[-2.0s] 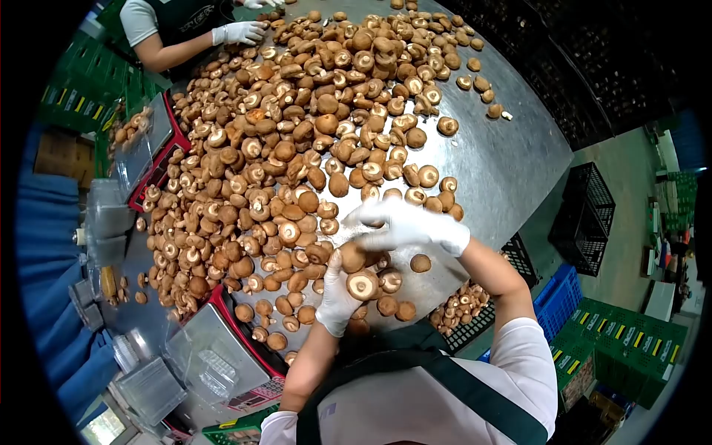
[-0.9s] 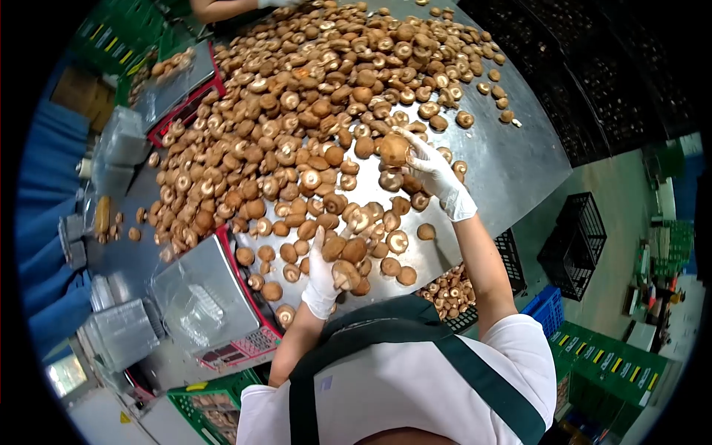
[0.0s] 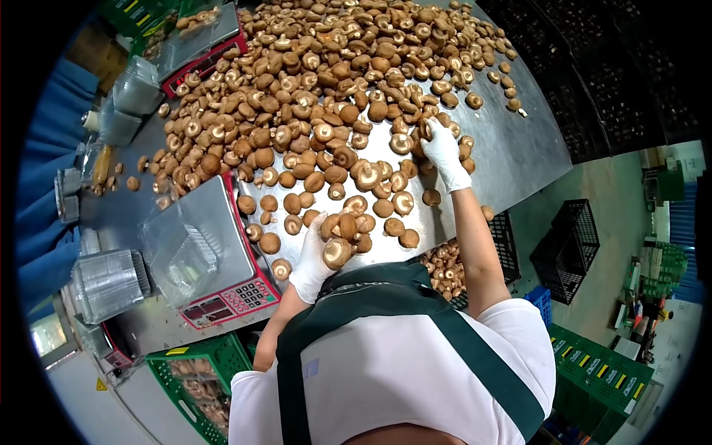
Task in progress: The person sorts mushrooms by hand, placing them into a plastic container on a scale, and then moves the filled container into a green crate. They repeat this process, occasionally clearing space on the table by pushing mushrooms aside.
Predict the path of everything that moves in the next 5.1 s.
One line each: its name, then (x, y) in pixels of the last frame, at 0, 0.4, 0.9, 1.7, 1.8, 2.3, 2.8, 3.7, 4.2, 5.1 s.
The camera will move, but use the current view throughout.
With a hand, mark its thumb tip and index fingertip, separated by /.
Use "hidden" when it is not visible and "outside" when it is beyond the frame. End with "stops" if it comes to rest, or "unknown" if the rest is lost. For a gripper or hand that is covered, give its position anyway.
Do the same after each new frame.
handful of brown mushrooms: (339, 239) (341, 236) (343, 238) (322, 248) (307, 257) (180, 261) (169, 266) stops
round brown mushroom: hidden hidden (397, 140) (324, 213) (309, 217) (182, 242) stops
handful of brown mushrooms: hidden hidden hidden hidden hidden hidden hidden (248, 314) (323, 265) (325, 248)
large brown mushroom: hidden hidden hidden hidden hidden hidden hidden hidden (364, 194) (348, 203)
left hand: (324, 212)/(351, 212) (323, 219)/(347, 206) (332, 215)/(352, 206) (305, 223)/(321, 212) (287, 232)/(301, 219) (180, 260)/(163, 243) (300, 217)/(288, 196) (221, 293)/(234, 293) (317, 238)/(323, 227) (311, 224)/(332, 220)
right hand: (422, 140)/(427, 120) (410, 139)/(413, 126) (393, 147)/(395, 136) (325, 223)/(313, 198) (317, 228)/(304, 203) (347, 221)/(346, 207) (363, 223)/(361, 211) (274, 246)/(265, 244) (376, 193)/(364, 188) (351, 211)/(347, 186)

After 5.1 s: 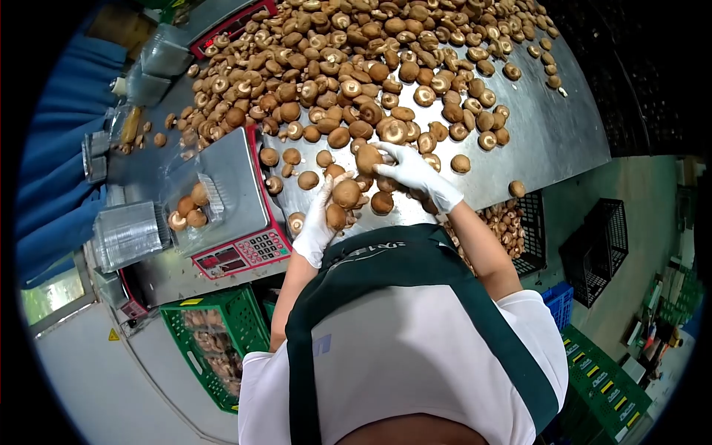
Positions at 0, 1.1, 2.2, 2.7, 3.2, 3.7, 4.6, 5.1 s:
handful of brown mushrooms: (342, 202) (353, 196) (348, 199) (331, 204) (274, 216) (195, 209) (195, 217) (195, 217)
large brown mushroom: (369, 159) (383, 142) (369, 157) (342, 173) (314, 179) hidden hidden hidden
brown mushroom: hidden hidden hidden hidden hidden hidden (392, 128) (405, 102)
left hand: (328, 177)/(352, 175) (340, 179)/(360, 161) (336, 185)/(353, 163) (316, 192)/(333, 178) (265, 219)/(270, 189) (201, 216)/(177, 195) (329, 133)/(334, 118) (307, 168)/(309, 155)
right hand: (372, 167)/(371, 142) (398, 143)/(392, 131) (376, 170)/(368, 142) (354, 189)/(343, 155) (319, 186)/(311, 159) (346, 150)/(351, 134) (400, 130)/(399, 118) (395, 102)/(395, 103)

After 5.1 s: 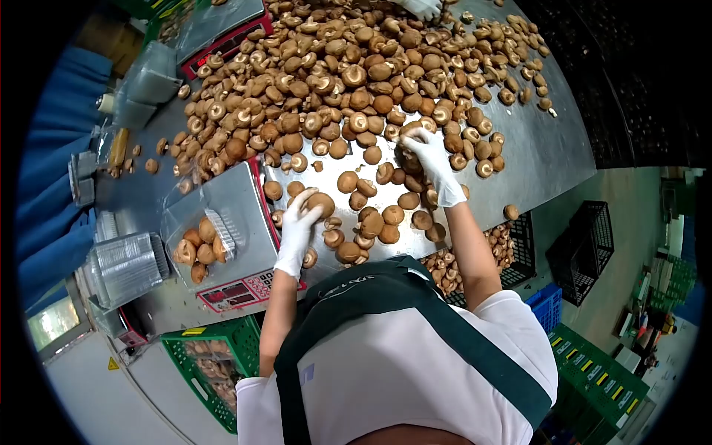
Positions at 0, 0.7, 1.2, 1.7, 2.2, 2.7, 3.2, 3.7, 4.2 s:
brown mushroom: (412, 138) (363, 163) (349, 169) hidden hidden hidden hidden hidden hidden
handful of brown mushrooms: (318, 206) (322, 225) (323, 244) (285, 222) (164, 293) (160, 294) (175, 265) (178, 260) (199, 244)
mushroom with white underside: (186, 251) (186, 251) (186, 251) (186, 251) (186, 251) (180, 257) (167, 223) (208, 205) hidden
left hand: (319, 207)/(318, 192) (314, 213)/(333, 207) (318, 239)/(329, 221) (288, 230)/(278, 208) (157, 285)/(147, 278) (142, 299)/(144, 284) (167, 277)/(164, 266) (177, 277)/(162, 271) (218, 253)/(199, 232)
right hand: (402, 138)/(402, 138) (375, 165)/(366, 152) (358, 177)/(354, 157) (306, 220)/(295, 198) (215, 207)/(213, 205) (193, 273)/(187, 270) (164, 234)/(167, 227) (200, 223)/(194, 201) (483, 218)/(497, 214)

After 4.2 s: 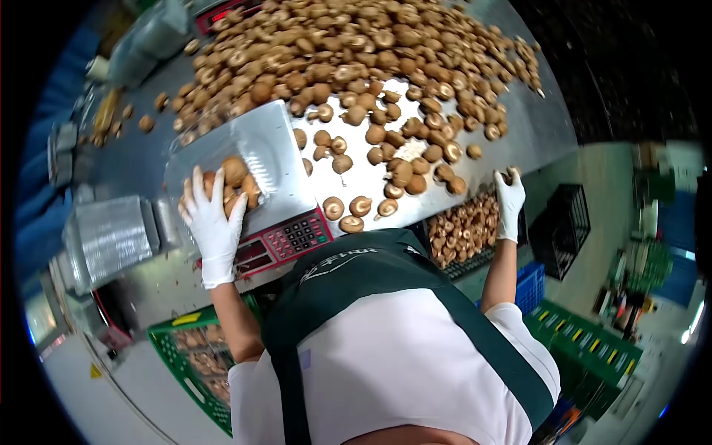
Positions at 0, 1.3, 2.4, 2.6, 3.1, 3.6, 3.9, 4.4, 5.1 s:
handful of brown mushrooms: hidden (360, 215) (386, 170) (390, 165) (381, 158) (307, 158) (242, 171) (238, 165) (238, 165)
brown mushroom: hidden hidden (430, 106) (426, 111) (390, 128) (314, 148) (241, 166) (220, 178) (231, 191)
left hand: (241, 196)/(219, 172) (374, 226)/(369, 210) (388, 134)/(407, 139) (396, 130)/(410, 132) (382, 139)/(401, 133) (321, 153)/(305, 143) (259, 171)/(231, 158) (213, 203)/(190, 183) (220, 220)/(208, 204)
right hand: (497, 173)/(507, 170) (472, 146)/(458, 139) (425, 112)/(429, 99) (429, 123)/(422, 103) (420, 112)/(414, 107) (393, 120)/(386, 113) (405, 134)/(399, 129) (321, 179)/(311, 164) (234, 187)/(242, 174)

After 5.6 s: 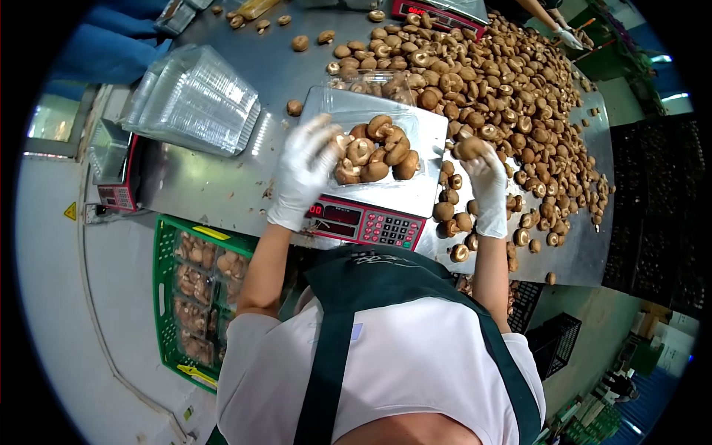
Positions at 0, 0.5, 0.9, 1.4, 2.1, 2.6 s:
brown mushroom: (471, 148) (504, 205) hidden hidden hidden hidden
round brown mushroom: hidden hidden hidden (494, 130) (480, 138) (423, 157)
left hand: (336, 148)/(336, 130) (301, 86)/(303, 84) (351, 123)/(339, 104) (386, 170)/(373, 146) (359, 146)/(355, 133) (325, 140)/(319, 126)
right hand: (485, 151)/(476, 138) (506, 198)/(511, 194) (499, 188)/(505, 182) (490, 140)/(493, 125) (485, 147)/(476, 151) (430, 149)/(429, 129)

